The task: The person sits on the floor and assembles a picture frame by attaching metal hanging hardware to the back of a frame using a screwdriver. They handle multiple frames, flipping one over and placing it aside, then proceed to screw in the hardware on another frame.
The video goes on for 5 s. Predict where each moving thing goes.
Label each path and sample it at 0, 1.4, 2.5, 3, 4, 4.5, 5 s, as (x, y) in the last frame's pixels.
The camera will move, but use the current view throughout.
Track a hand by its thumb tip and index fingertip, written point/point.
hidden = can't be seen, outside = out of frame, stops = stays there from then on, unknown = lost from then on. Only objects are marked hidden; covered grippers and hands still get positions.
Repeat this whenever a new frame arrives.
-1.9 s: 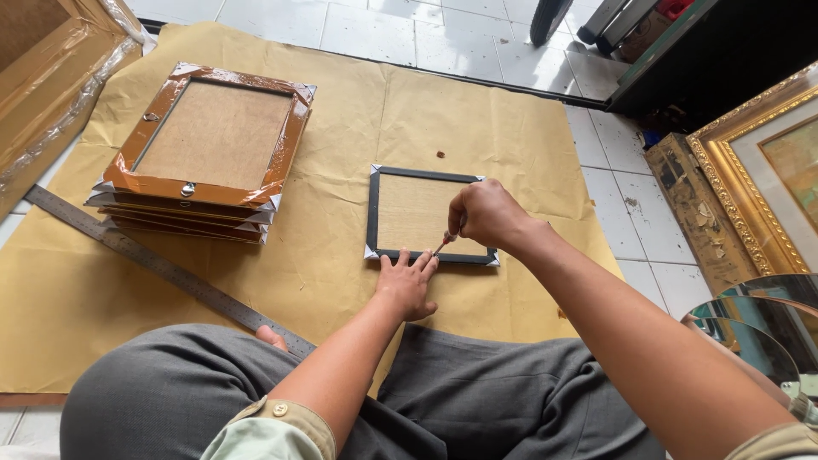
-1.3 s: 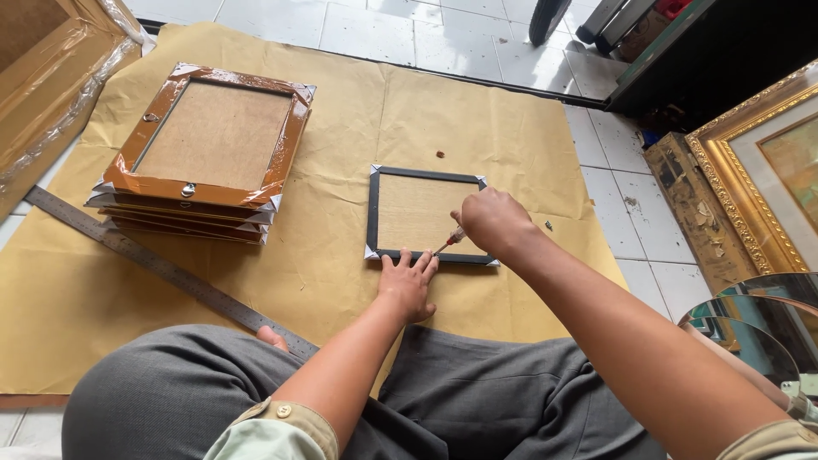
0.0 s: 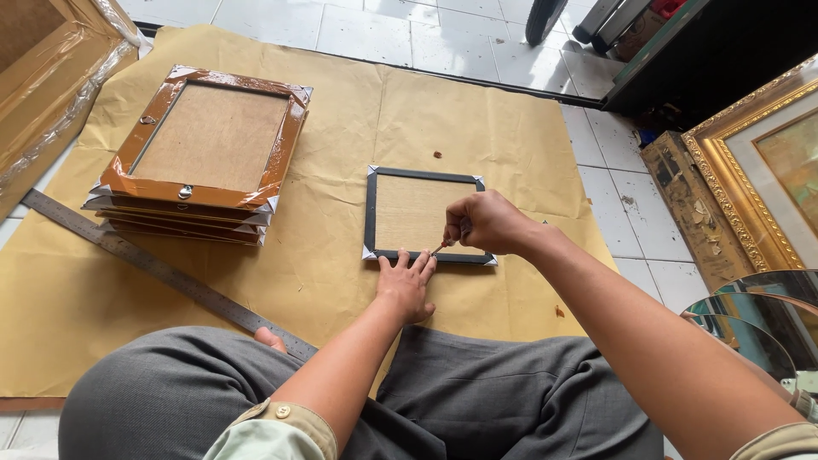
right hand: (460, 240)/(452, 239) (447, 221)/(470, 231) (450, 232)/(448, 233) (423, 237)/(447, 167) (434, 212)/(465, 183) (453, 236)/(454, 230) (439, 236)/(468, 186)

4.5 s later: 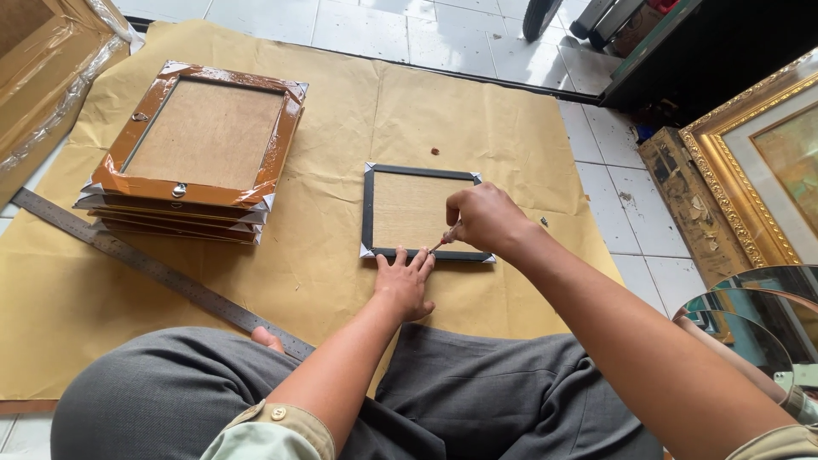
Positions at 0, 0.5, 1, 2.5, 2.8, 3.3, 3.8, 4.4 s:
right hand: (451, 234)/(452, 228) (437, 234)/(466, 183) (444, 237)/(445, 231) (441, 248)/(439, 171) (447, 217)/(468, 229) (464, 238)/(450, 253) (441, 241)/(458, 231) (466, 234)/(428, 240)

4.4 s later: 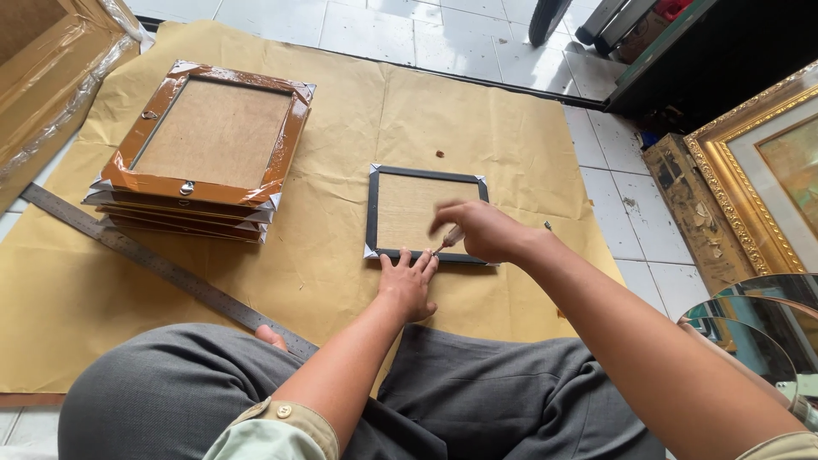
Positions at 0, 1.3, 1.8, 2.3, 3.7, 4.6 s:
right hand: (470, 236)/(432, 242) (455, 223)/(472, 225) (447, 249)/(435, 199) (473, 231)/(455, 242) (459, 220)/(468, 182) (477, 235)/(452, 217)

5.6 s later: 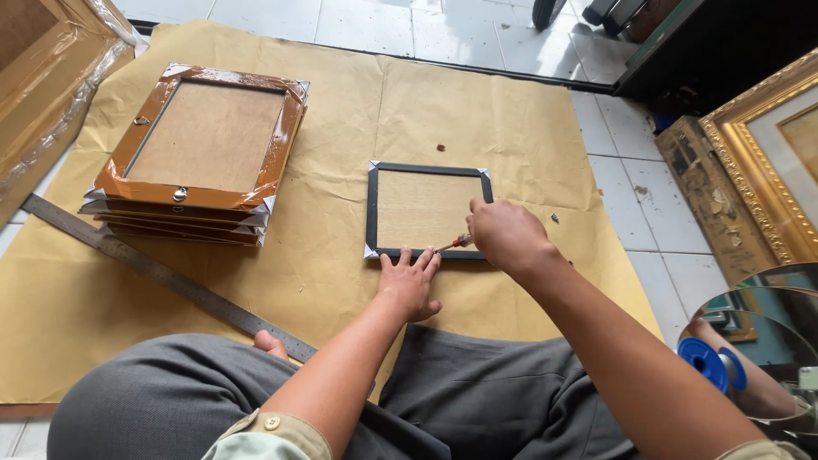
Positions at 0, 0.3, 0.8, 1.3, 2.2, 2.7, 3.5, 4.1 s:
small screwdriver with clear and red handle: (463, 240) (459, 242) (473, 228) hidden hidden hidden hidden (481, 254)
right hand: (477, 226)/(476, 211) (476, 239)/(449, 244) (472, 216)/(484, 185) (443, 237)/(451, 247) (438, 246)/(439, 251) (438, 247)/(435, 245) (435, 251)/(443, 243) (459, 200)/(464, 198)

